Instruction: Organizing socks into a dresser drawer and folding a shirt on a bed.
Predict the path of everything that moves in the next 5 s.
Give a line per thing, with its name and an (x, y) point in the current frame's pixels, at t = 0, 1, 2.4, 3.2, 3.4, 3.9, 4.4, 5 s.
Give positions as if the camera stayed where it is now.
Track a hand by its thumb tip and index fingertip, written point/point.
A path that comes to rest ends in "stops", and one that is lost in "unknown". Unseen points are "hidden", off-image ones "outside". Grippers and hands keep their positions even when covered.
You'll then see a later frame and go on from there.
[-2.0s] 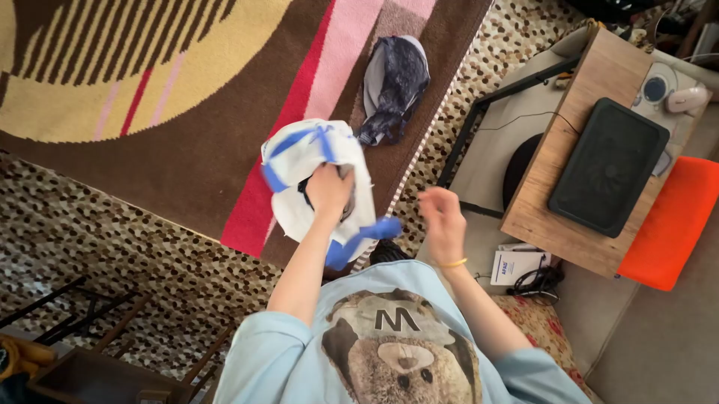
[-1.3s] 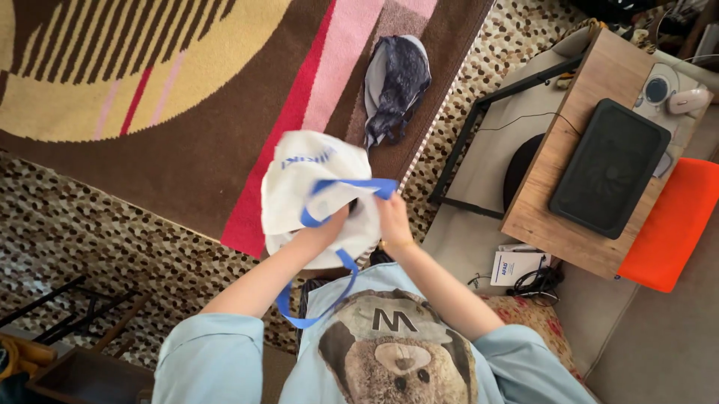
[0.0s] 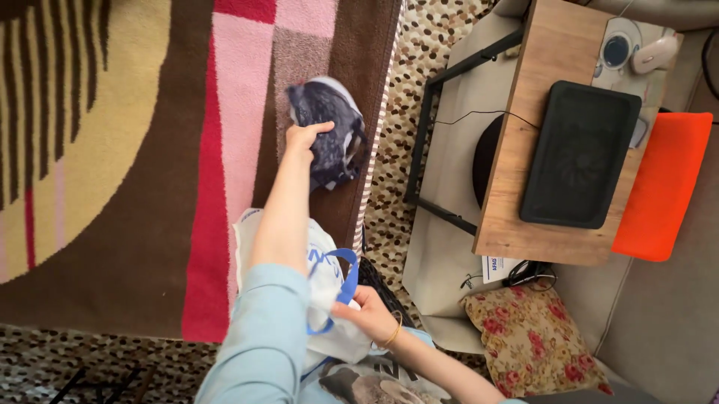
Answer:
white tote bag with blue handles: (315, 286) (296, 250) (303, 238) (297, 216) (298, 227) stops
dark navy and grey garment: (328, 130) (280, 332) (304, 257) hidden hidden hidden hidden hidden
left hand: (329, 122)/(315, 117) (264, 321)/(251, 302) (274, 268)/(265, 241) (292, 325)/(254, 305) (289, 343)/(265, 325) outside outside outside
right hand: (335, 308)/(329, 305) (332, 243)/(325, 242) (346, 242)/(337, 243) (317, 295)/(313, 284) (352, 329)/(316, 320) outside outside outside

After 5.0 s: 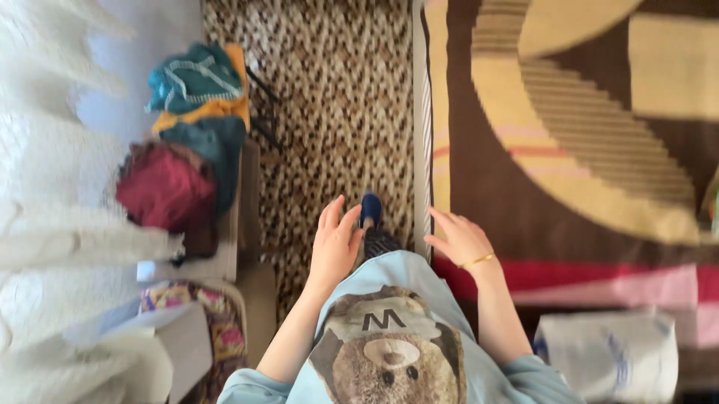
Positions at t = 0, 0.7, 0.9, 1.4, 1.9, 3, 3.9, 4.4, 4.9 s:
left hand: (357, 232)/(357, 207) outside outside outside outside outside outside outside outside
right hand: (426, 239)/(431, 209) (373, 37)/(374, 7) outside outside outside outside outside outside outside

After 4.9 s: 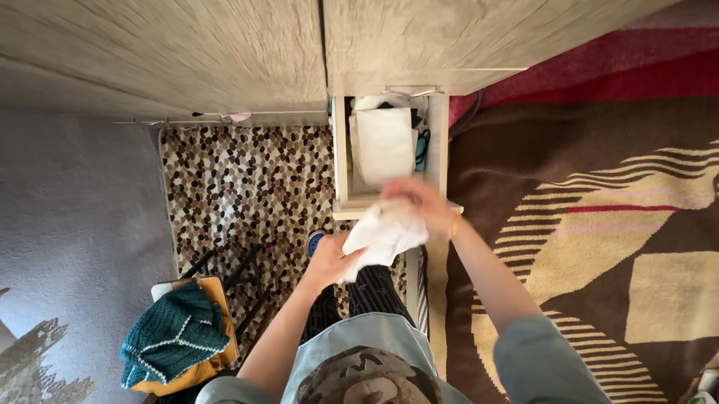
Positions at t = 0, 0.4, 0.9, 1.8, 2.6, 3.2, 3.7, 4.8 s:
light wooden drawer: (393, 166) (393, 166) (393, 166) (393, 166) (393, 166) (393, 166) (396, 168) (398, 116)
folded white cloth: (384, 236) (329, 232) (313, 230) hidden hidden hidden hidden hidden
folded white cloth: (384, 144) (386, 143) (384, 178) (307, 242) (325, 247) hidden hidden hidden
folded white cloth: hidden hidden hidden (373, 161) (375, 166) (354, 249) (300, 248) (369, 242)
left hand: (365, 249)/(364, 239) (333, 254)/(331, 247) (316, 239)/(313, 230) (302, 261)/(298, 254) (316, 264)/(314, 256) (320, 258)/(341, 240) (306, 262)/(292, 244) (362, 256)/(353, 240)
right hand: (394, 202)/(384, 185) (395, 156)/(417, 141) (363, 180)/(372, 156) (378, 156)/(383, 119) (381, 164)/(387, 138) (378, 281)/(357, 278) (419, 207)/(393, 216) (432, 124)/(402, 137)

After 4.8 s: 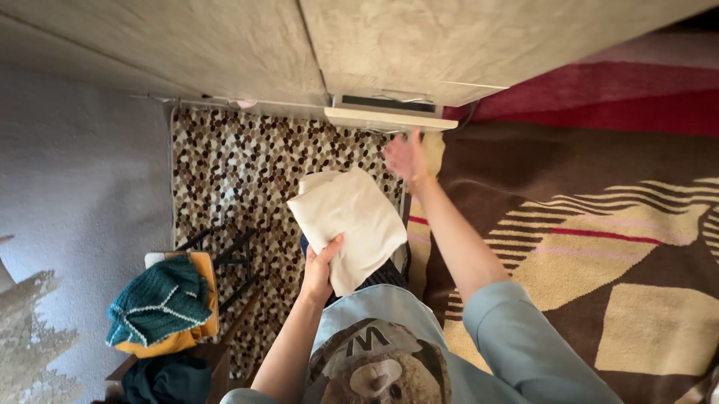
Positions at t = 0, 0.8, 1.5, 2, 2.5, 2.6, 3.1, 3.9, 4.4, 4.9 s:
light wooden drawer: (390, 114) (428, 214) hidden hidden hidden hidden hidden hidden hidden hidden
folded white cloth: (348, 228) (398, 390) outside outside outside outside outside outside outside outside
left hand: (340, 239)/(335, 224) (386, 391)/(387, 353) outside outside outside outside outside outside outside outside
right hand: (422, 125)/(396, 136) outside/(422, 390) outside outside outside outside outside outside outside outside

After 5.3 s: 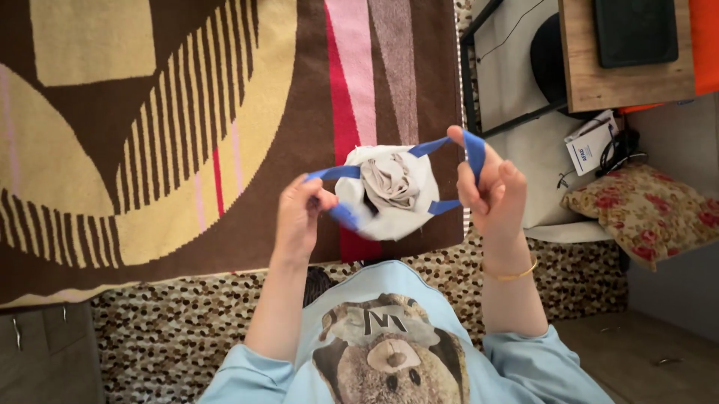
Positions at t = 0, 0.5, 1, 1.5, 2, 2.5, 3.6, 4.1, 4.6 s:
white tote bag with blue handles: (388, 193) (403, 124) (382, 110) (357, 131) stops
folded white cloth: (390, 180) (404, 124) hidden hidden hidden hidden hidden hidden hidden
left hand: (320, 184)/(326, 194) (311, 147)/(307, 132) (308, 181)/(311, 178) (292, 200)/(302, 199) (359, 251)/(361, 245) (387, 242)/(389, 232) (389, 244)/(392, 217) (410, 251)/(410, 220) (418, 261)/(416, 226)
right hand: (512, 160)/(453, 133) (560, 9)/(490, 2) (318, 180)/(335, 164) (321, 246)/(314, 215) (370, 281)/(365, 246) (396, 272)/(395, 235) (391, 265)/(391, 235) (405, 256)/(404, 237) (404, 255)/(405, 238)

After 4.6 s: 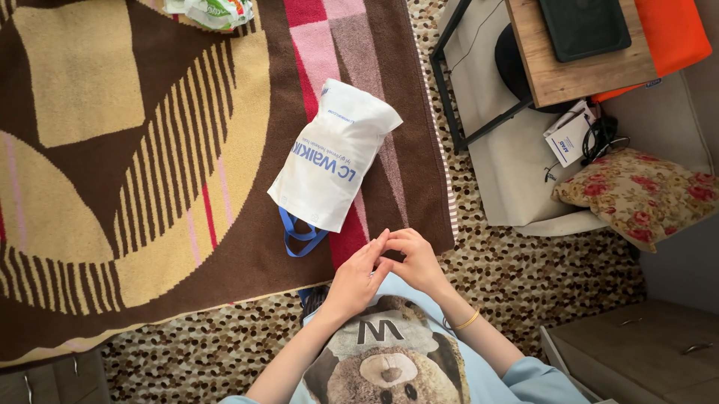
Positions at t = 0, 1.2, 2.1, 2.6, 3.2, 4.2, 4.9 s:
left hand: (391, 264)/(386, 231) outside outside outside outside outside outside
right hand: (381, 261)/(381, 245) (258, 384)/(237, 387) outside outside outside outside outside

